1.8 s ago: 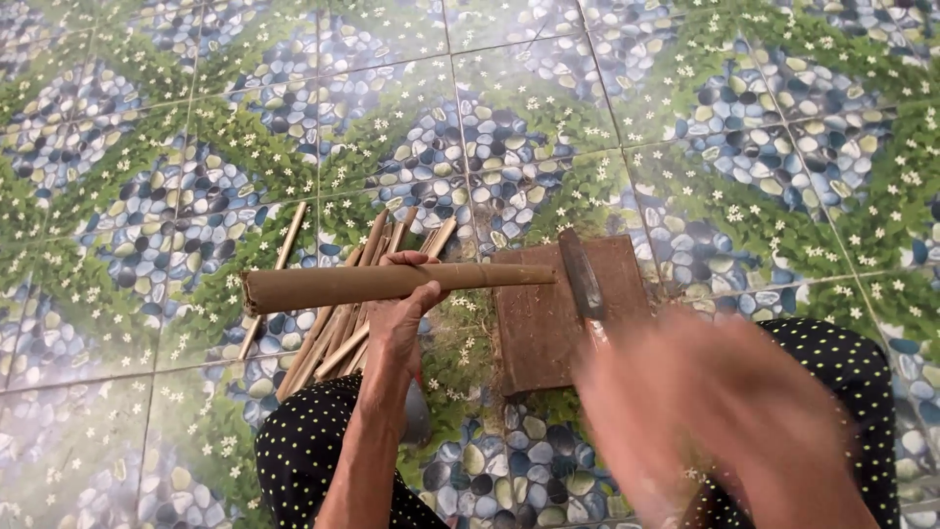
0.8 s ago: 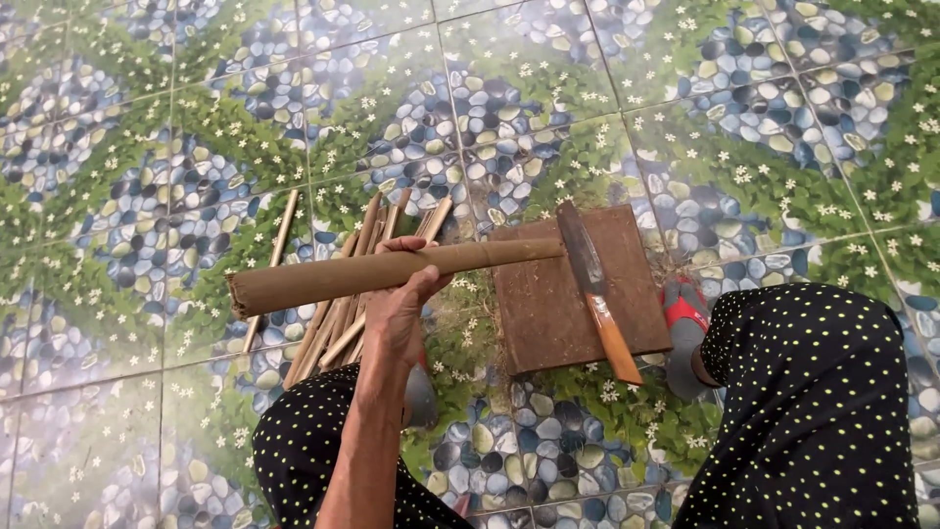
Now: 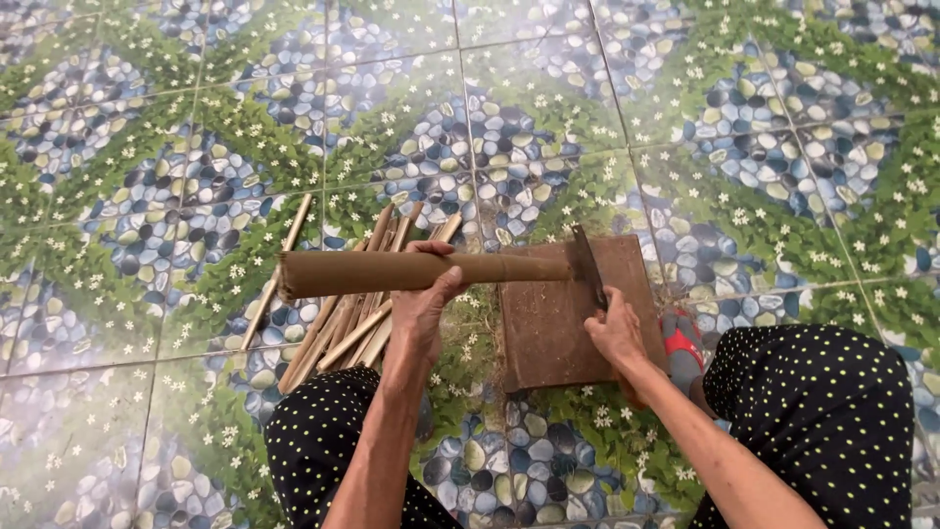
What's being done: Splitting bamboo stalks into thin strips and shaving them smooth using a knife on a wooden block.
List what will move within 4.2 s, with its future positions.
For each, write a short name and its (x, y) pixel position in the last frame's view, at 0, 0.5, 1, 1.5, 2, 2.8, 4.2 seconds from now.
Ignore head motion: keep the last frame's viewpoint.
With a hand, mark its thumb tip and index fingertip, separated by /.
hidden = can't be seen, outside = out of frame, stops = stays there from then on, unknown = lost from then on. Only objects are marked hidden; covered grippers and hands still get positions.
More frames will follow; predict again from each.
wide half-split bamboo stalk: (426, 270) (439, 268) (441, 271) (441, 271) (441, 272) (446, 269) (439, 266)
knife with orange wooden handle: (599, 301) (588, 321) (593, 319) (588, 313) (565, 314) (566, 308) (547, 322)
left hand: (467, 266)/(447, 246) (479, 269)/(464, 246) (479, 272)/(469, 248) (484, 276)/(477, 254) (485, 273)/(477, 251) (491, 275)/(484, 252) (480, 262)/(468, 242)
right hand: (591, 323)/(606, 287) (584, 303)/(581, 294) (588, 292)/(594, 293) (581, 283)/(578, 290) (554, 278)/(556, 292) (550, 276)/(557, 290) (537, 287)/(536, 307)

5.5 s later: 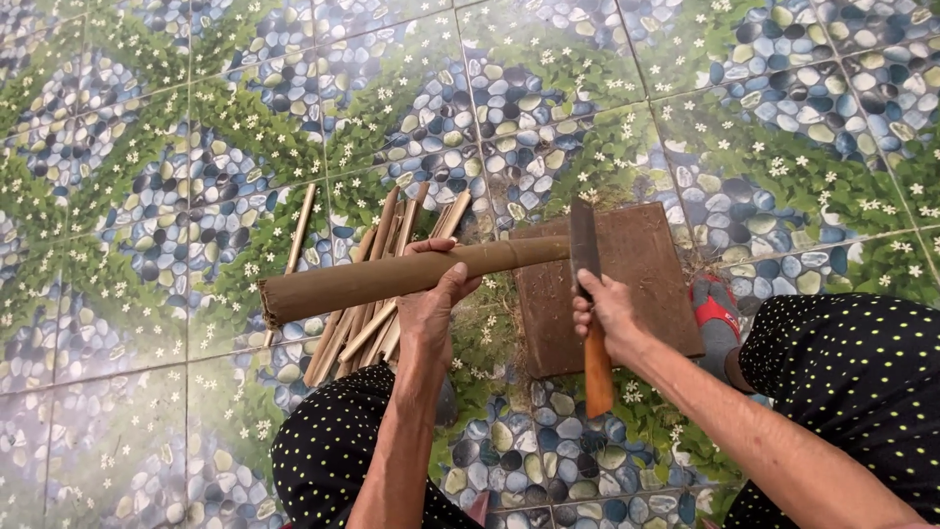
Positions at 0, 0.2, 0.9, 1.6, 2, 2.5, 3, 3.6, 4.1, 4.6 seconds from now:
wide half-split bamboo stalk: (426, 272) (422, 272) (426, 273) (429, 272) (428, 269) (425, 263) (446, 273) stops
knife with orange wooden handle: (590, 301) (548, 317) (575, 305) (546, 317) (591, 297) (546, 330) (564, 322) (579, 310) (569, 314) (575, 310)
left hand: (464, 261)/(445, 244) (460, 262)/(439, 244) (455, 267)/(430, 252) (448, 264)/(424, 254) (462, 258)/(435, 249) (464, 251)/(439, 248) (469, 261)/(447, 257) stops
right hand: (578, 273)/(574, 289) (533, 285)/(535, 307) (561, 273)/(564, 291) (529, 286)/(533, 304) (585, 270)/(579, 278) (532, 299)/(529, 305) (554, 291)/(551, 298) (569, 284)/(563, 290) (558, 285)/(552, 295) (568, 281)/(561, 291)

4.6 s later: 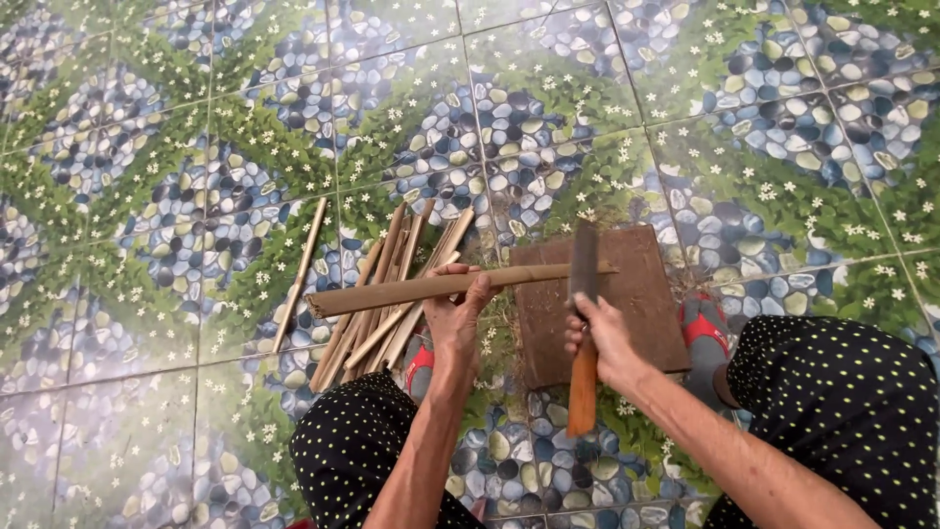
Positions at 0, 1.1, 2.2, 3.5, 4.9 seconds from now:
wide half-split bamboo stalk: (461, 282) (460, 282) (467, 283) (430, 269) (397, 242)
knife with orange wooden handle: (583, 323) (554, 333) (574, 329) (601, 301) (601, 301)
left hand: (484, 271)/(463, 267) (476, 273)/(455, 271) (490, 285)/(464, 267) (338, 256)/(344, 256) (406, 233)/(406, 233)
right hand: (576, 295)/(569, 304) (543, 301)/(541, 314) (565, 302)/(559, 308) (613, 312)/(624, 286) (501, 356)/(502, 313)

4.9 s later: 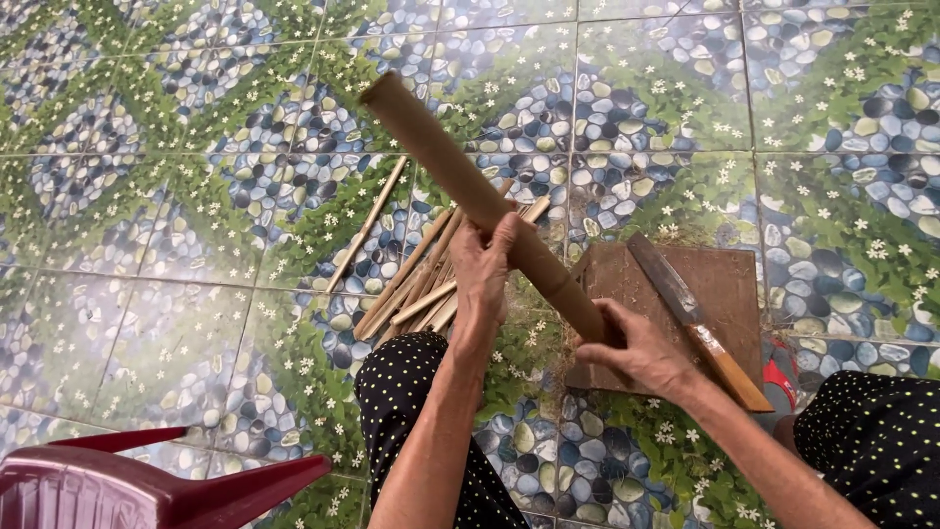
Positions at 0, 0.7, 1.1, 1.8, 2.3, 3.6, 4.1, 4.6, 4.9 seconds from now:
wide half-split bamboo stalk: (496, 217) (459, 219) (403, 238) (431, 213) (527, 235) (551, 240) (553, 235) (554, 220) (540, 224)
knife with orange wooden handle: (696, 323) (696, 323) (696, 323) (683, 306) (700, 298) (673, 322) (674, 338) stops
left hand: (518, 209)/(511, 209) (598, 264)/(594, 233) (535, 224)/(517, 205) (564, 234)/(547, 213) (584, 245)/(579, 225) (583, 249)/(567, 240) (592, 239)/(577, 229) (606, 236)/(590, 233) (579, 248)/(573, 220)
right hand: (572, 355)/(578, 312) (626, 301)/(615, 242) (666, 264)/(685, 221) (674, 317)/(688, 285) (692, 309)/(701, 279) (659, 284)/(661, 290) (659, 304)/(658, 306) (666, 307)/(663, 304) (663, 312)/(651, 304)

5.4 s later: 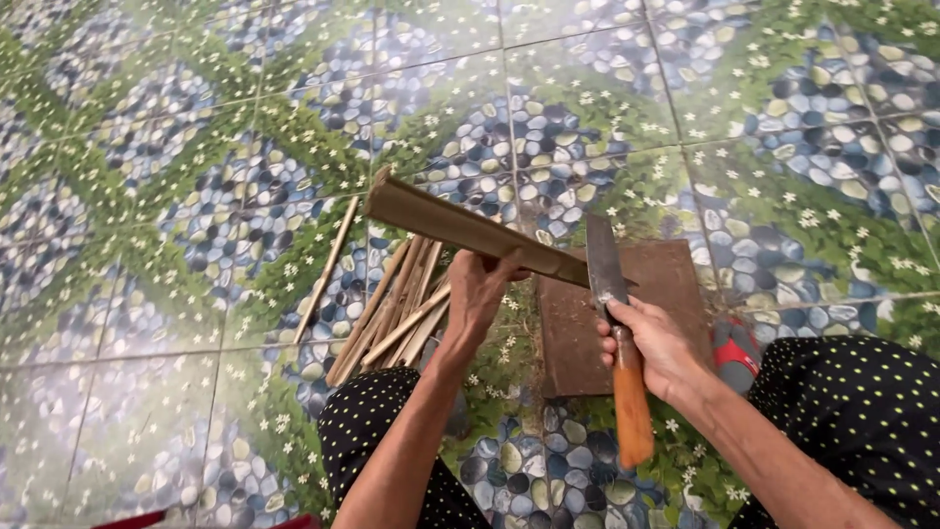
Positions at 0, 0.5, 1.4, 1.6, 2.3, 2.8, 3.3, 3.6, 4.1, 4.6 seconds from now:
wide half-split bamboo stalk: (492, 240) (492, 245) (518, 224) (557, 207) hidden hidden (604, 253) (604, 271) (567, 277) (567, 273)
knife with orange wooden handle: (618, 332) (616, 334) (636, 305) (621, 315) (610, 380) (600, 346) (591, 312) stops
left hand: (523, 248)/(519, 249) (522, 250)/(513, 245) (551, 262)/(546, 258) (568, 260)/(564, 235) (574, 246)/(557, 215) (579, 245)/(559, 205) (593, 295)/(614, 284) (467, 254)/(453, 235) (403, 400)/(392, 386) (415, 406)/(411, 402)
right hand: (609, 301)/(604, 303) (596, 298)/(588, 304) (652, 323)/(653, 296) (652, 342)/(653, 293) (642, 320)/(643, 307) unknown

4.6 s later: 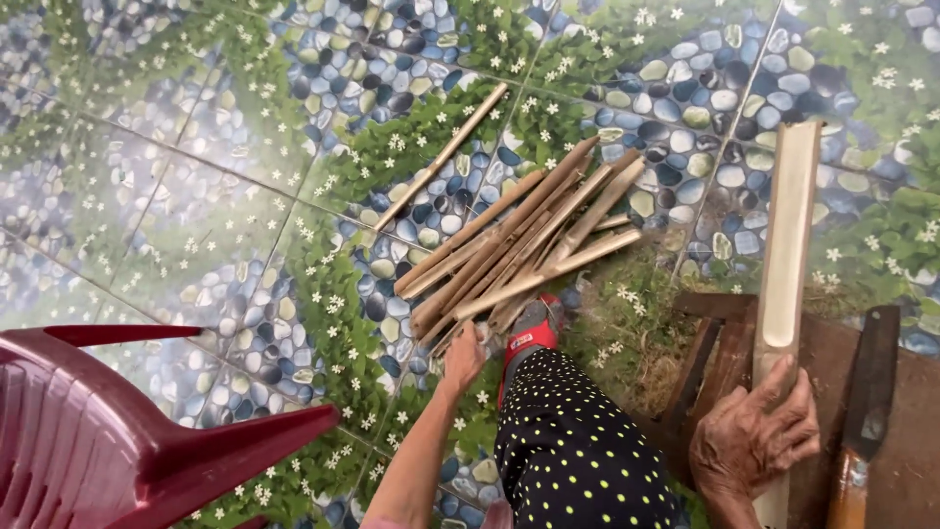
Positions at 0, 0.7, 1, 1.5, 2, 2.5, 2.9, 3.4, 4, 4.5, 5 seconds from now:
wide half-split bamboo stalk: (778, 326) (768, 324) (763, 328) (764, 329) (759, 331) (755, 333) (755, 331) (761, 327) (759, 324) stops
thin brown bamboo strip: hidden (533, 277) (509, 299) (365, 149) (167, 251) (116, 298) (120, 295) (167, 275) (169, 239) (184, 203) (286, 152)
left hand: (477, 341)/(473, 333) (495, 357)/(491, 350) (447, 398)/(443, 400) (458, 320)/(457, 309) (296, 229)/(264, 226) (155, 263)/(85, 275) (187, 262)/(130, 273) (284, 265)/(253, 264) (341, 265)/(316, 259) (367, 277)/(347, 274) (395, 312)/(385, 307)
right hand: (742, 389)/(786, 357) (732, 384)/(778, 352) stops

